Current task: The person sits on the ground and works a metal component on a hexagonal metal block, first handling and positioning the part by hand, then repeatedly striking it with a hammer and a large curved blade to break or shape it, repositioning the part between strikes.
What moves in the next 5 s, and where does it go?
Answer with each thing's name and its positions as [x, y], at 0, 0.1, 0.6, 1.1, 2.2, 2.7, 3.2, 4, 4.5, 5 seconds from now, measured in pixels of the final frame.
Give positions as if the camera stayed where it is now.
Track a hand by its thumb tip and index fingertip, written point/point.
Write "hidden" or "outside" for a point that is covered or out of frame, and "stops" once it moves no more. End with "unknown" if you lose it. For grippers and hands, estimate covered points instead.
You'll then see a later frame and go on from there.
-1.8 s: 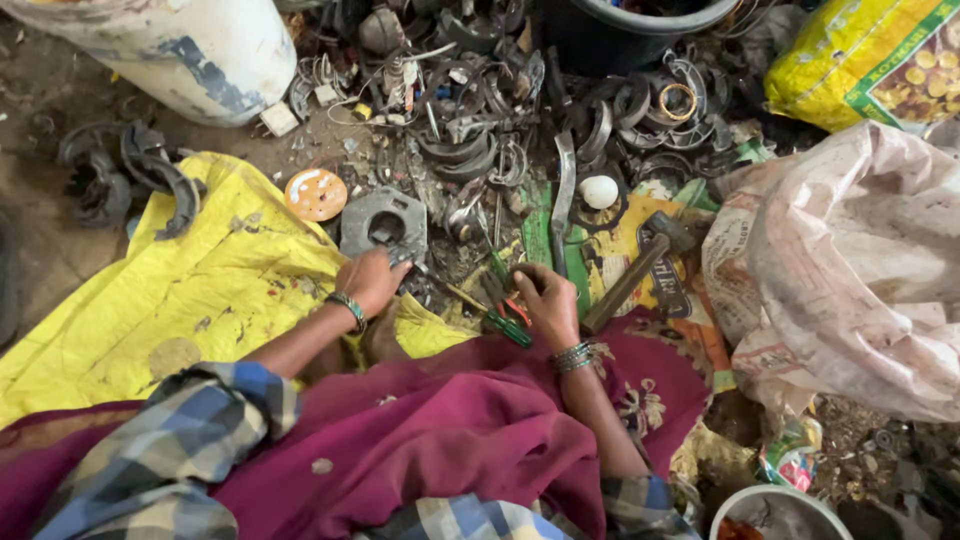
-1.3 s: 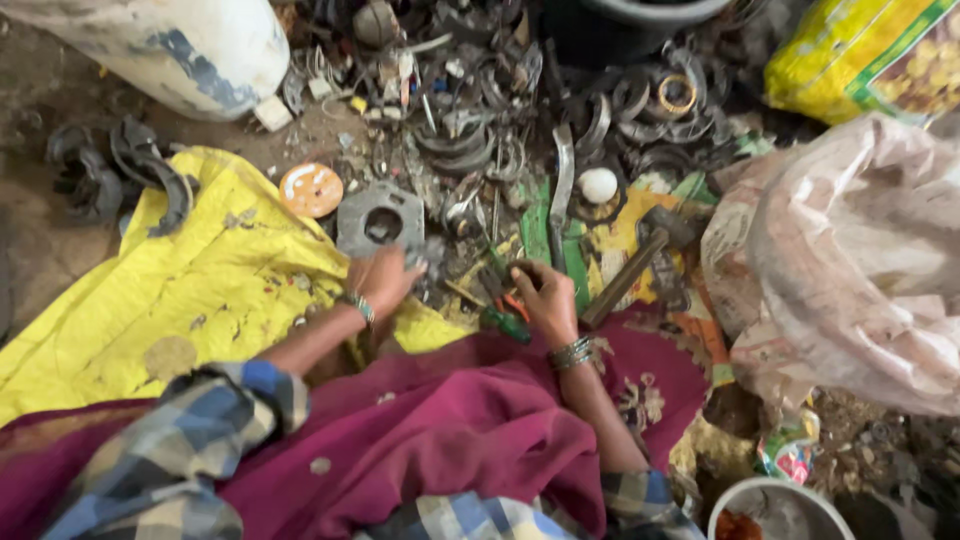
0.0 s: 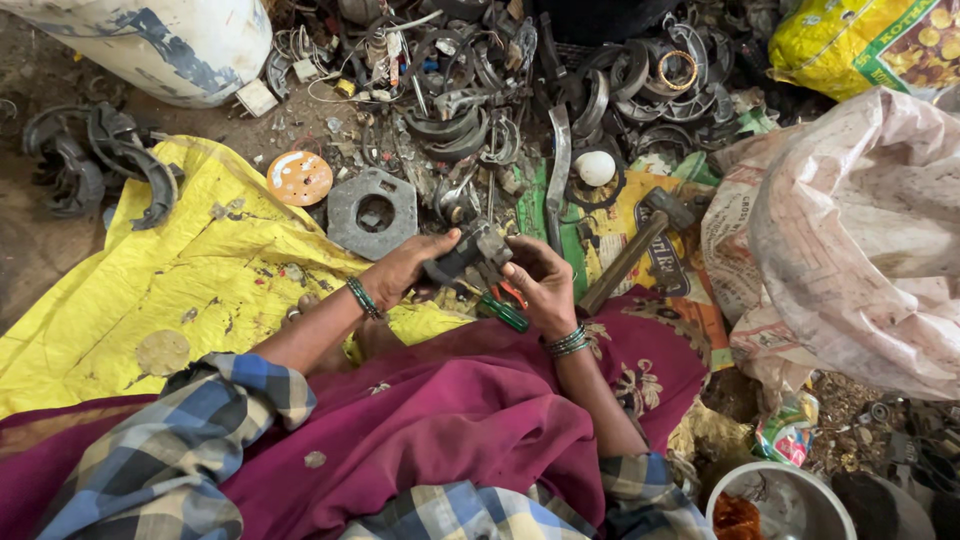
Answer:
black and silver metal component: [468, 252] [467, 251] [512, 315] [502, 318] [442, 338] [455, 321] [424, 323] [397, 366] [399, 360] [407, 343]
left hand: [453, 230]/[463, 264] [455, 237]/[467, 260] [502, 337]/[518, 309] [495, 340]/[510, 305] [431, 353]/[445, 336] [439, 344]/[461, 308] [422, 336]/[435, 317] [388, 361]/[419, 346] [389, 363]/[410, 351] [398, 348]/[409, 325]
right hand: [505, 266]/[510, 240] [507, 269]/[511, 242] [543, 334]/[548, 309] [531, 336]/[532, 308] [481, 320]/[473, 312] [479, 328]/[477, 303] [457, 320]/[458, 305] [436, 365]/[427, 351] [434, 360]/[427, 346] [441, 336]/[433, 325]

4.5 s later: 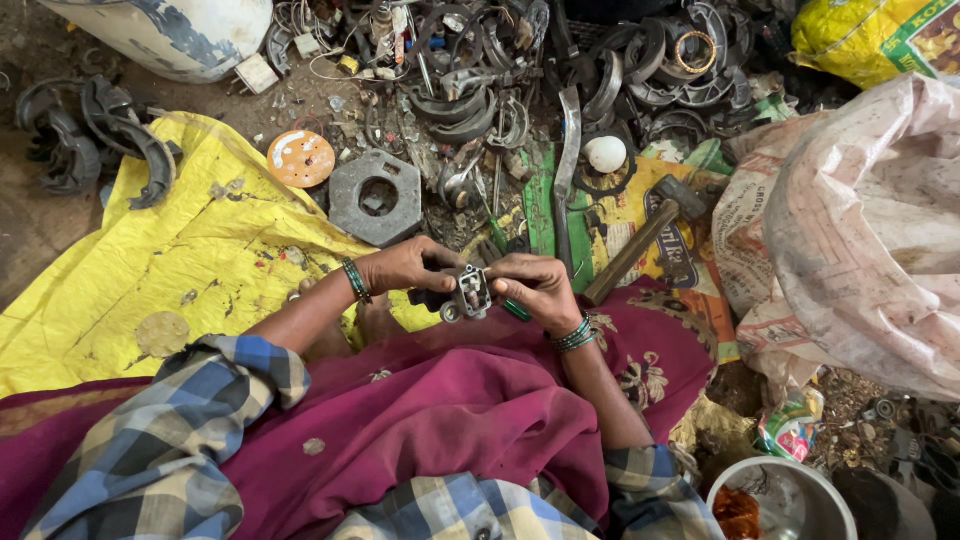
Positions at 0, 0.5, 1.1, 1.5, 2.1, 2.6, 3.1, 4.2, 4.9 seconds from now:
black and silver metal component: [462, 291] [466, 278] [374, 182] [473, 229] [516, 188] [584, 179] [632, 164] [557, 213] [549, 312]
small dark metal piece: hidden hidden hidden hidden [464, 153] [404, 109] [434, 117] [448, 172] [475, 279]
left hand: [454, 292]/[468, 287] [458, 283]/[464, 264] [386, 182]/[364, 201] [452, 191]/[444, 223] [490, 141]/[471, 186] [375, 74]/[405, 94] [408, 80]/[436, 97] [430, 124]/[455, 145] [505, 293]/[506, 261]
right hand: [496, 290]/[489, 278] [500, 270]/[491, 260] [442, 250]/[434, 248] [463, 218]/[460, 222] [509, 199]/[527, 206] [565, 198]/[583, 170] [601, 182]/[618, 161] [567, 225]/[579, 190] [578, 301]/[534, 322]

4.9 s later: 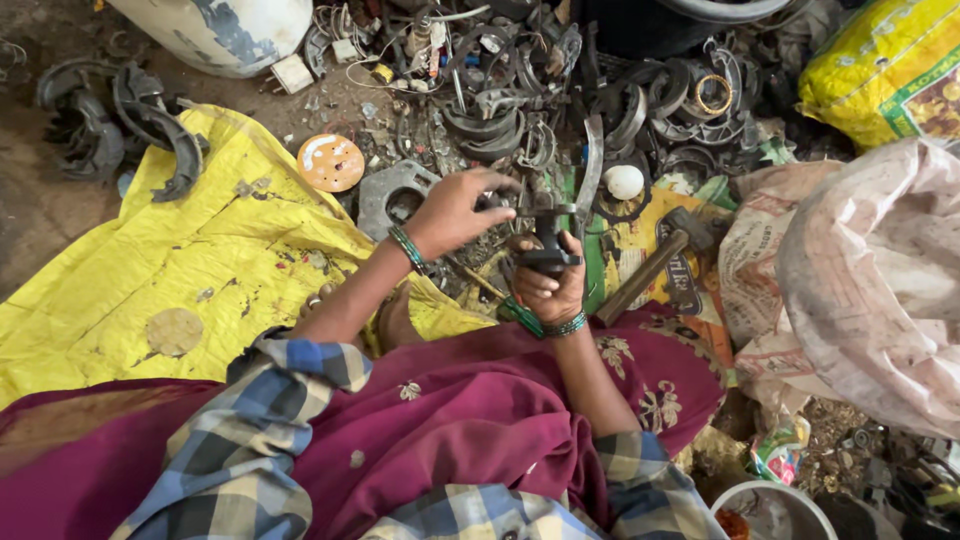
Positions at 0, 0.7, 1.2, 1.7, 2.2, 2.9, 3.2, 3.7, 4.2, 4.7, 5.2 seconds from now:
black and silver metal component: [546, 237] [507, 261] [484, 244] [455, 235] [456, 231] [461, 244] [468, 257] [463, 247] [452, 239] [442, 243] [438, 247]
small dark metal piece: [487, 199] [455, 207] [431, 213] hidden hidden hidden hidden hidden hidden hidden hidden
left hand: [512, 213]/[515, 186] [493, 237]/[493, 227] [450, 212]/[448, 206] [456, 253]/[449, 197] [448, 264]/[442, 212] [457, 290]/[441, 228] [466, 299]/[448, 237] [460, 287]/[440, 231] [455, 289]/[435, 200] [451, 285]/[437, 211] [448, 283]/[427, 221]
right hand: [571, 229]/[533, 244] [531, 258]/[495, 266] [490, 261]/[464, 256] [434, 270]/[456, 250] [435, 258]/[460, 244] [430, 254]/[464, 230] [440, 249]/[479, 226] [475, 241]/[482, 214] [425, 247]/[463, 220] [423, 257]/[448, 226] [410, 265]/[431, 234]

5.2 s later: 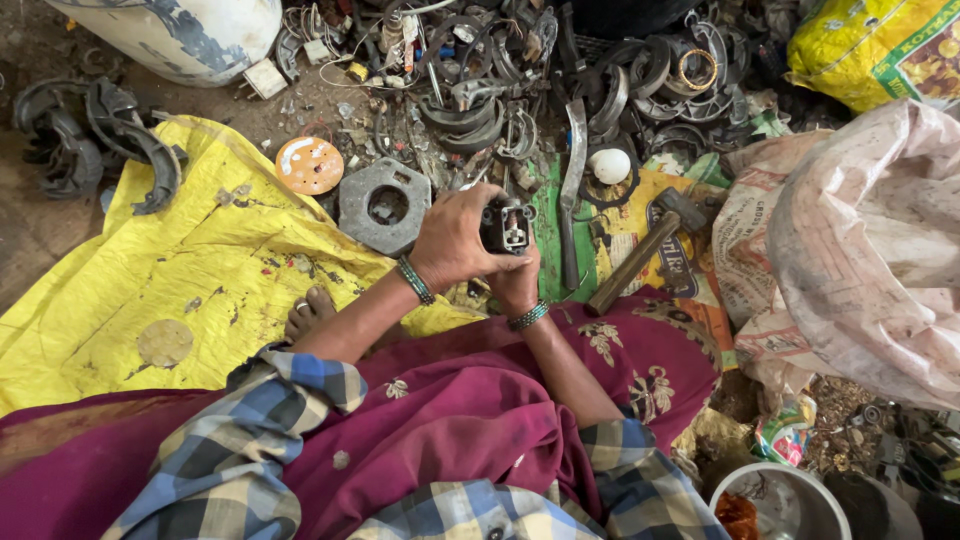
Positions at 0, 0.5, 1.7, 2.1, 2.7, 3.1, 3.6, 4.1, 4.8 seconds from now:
black and silver metal component: [507, 226] [535, 256] [520, 231] [514, 227] [509, 228] [507, 229] [505, 231] [504, 230] [468, 223]
left hand: [524, 260]/[502, 200] [543, 287]/[537, 224] [536, 272]/[518, 203] [538, 263]/[513, 203] [535, 258]/[509, 194] [530, 262]/[509, 198] [525, 266]/[508, 196] [521, 267]/[506, 194] [495, 258]/[473, 195]
right hand: [476, 247]/[495, 216] [559, 235]/[536, 208] [492, 229]/[520, 196] [481, 230]/[514, 186] [473, 254]/[480, 224] [472, 246]/[482, 218] [472, 240]/[492, 210] [471, 248]/[482, 219] [443, 256]/[461, 212]

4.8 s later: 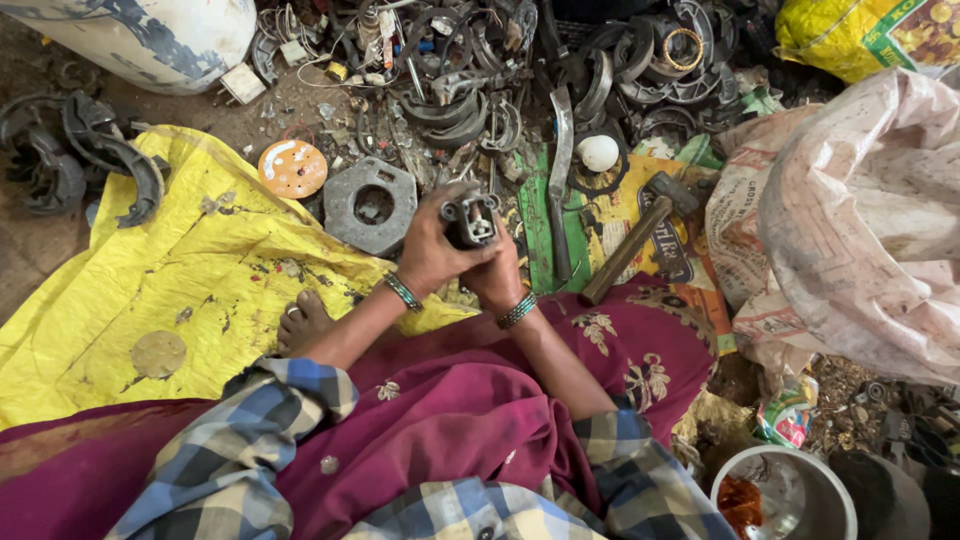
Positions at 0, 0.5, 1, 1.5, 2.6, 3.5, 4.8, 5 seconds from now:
black and silver metal component: [471, 219] [431, 188] [399, 152] [398, 127] [437, 142] [458, 152] [517, 195] [527, 189]
red-handled pliers: hidden hidden [503, 271] [505, 261] [515, 251] [514, 218] [585, 175] [585, 175]
left hand: [500, 253]/[474, 190] [431, 194]/[421, 161] [431, 164]/[395, 141] [435, 139]/[397, 124] [462, 152]/[437, 132] [497, 178]/[471, 144] [500, 158]/[521, 180] [520, 171]/[526, 210]
right hand: [447, 254]/[463, 208] [468, 228]/[478, 194] [531, 251]/[535, 248] [509, 267]/[528, 265] [522, 261]/[528, 255] [521, 237]/[520, 231] [506, 233]/[544, 172] [521, 216]/[551, 179]

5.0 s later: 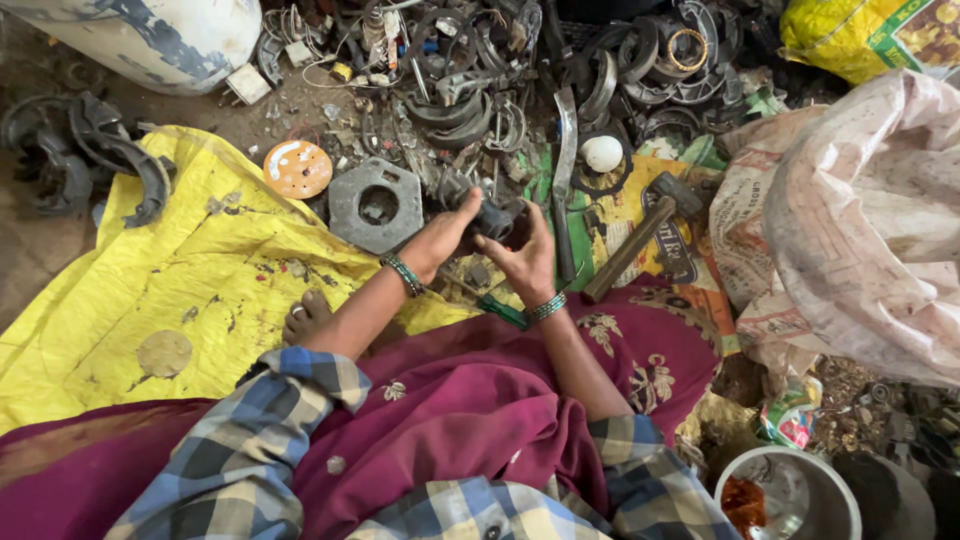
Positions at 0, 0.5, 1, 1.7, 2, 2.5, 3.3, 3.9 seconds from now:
black and silver metal component: [483, 210] [496, 200] [412, 183] [405, 172] [406, 167] [407, 166] [417, 160] [427, 156]
large curved blade: [566, 162] [566, 162] [566, 162] [566, 162] [566, 162] [565, 136] [467, 95] [451, 96]
left hand: [474, 192]/[487, 230] [470, 250]/[482, 177] [405, 214]/[397, 177] [414, 198]/[388, 164] [416, 195]/[394, 160] [413, 180]/[390, 155] [426, 186]/[390, 156] [429, 186]/[399, 156]
right hand: [474, 239]/[506, 200] [518, 214]/[510, 206] [482, 251]/[494, 252] [488, 276]/[499, 260] [558, 217]/[574, 208] [556, 211]/[578, 204] [496, 205]/[503, 208] [486, 213]/[502, 209]

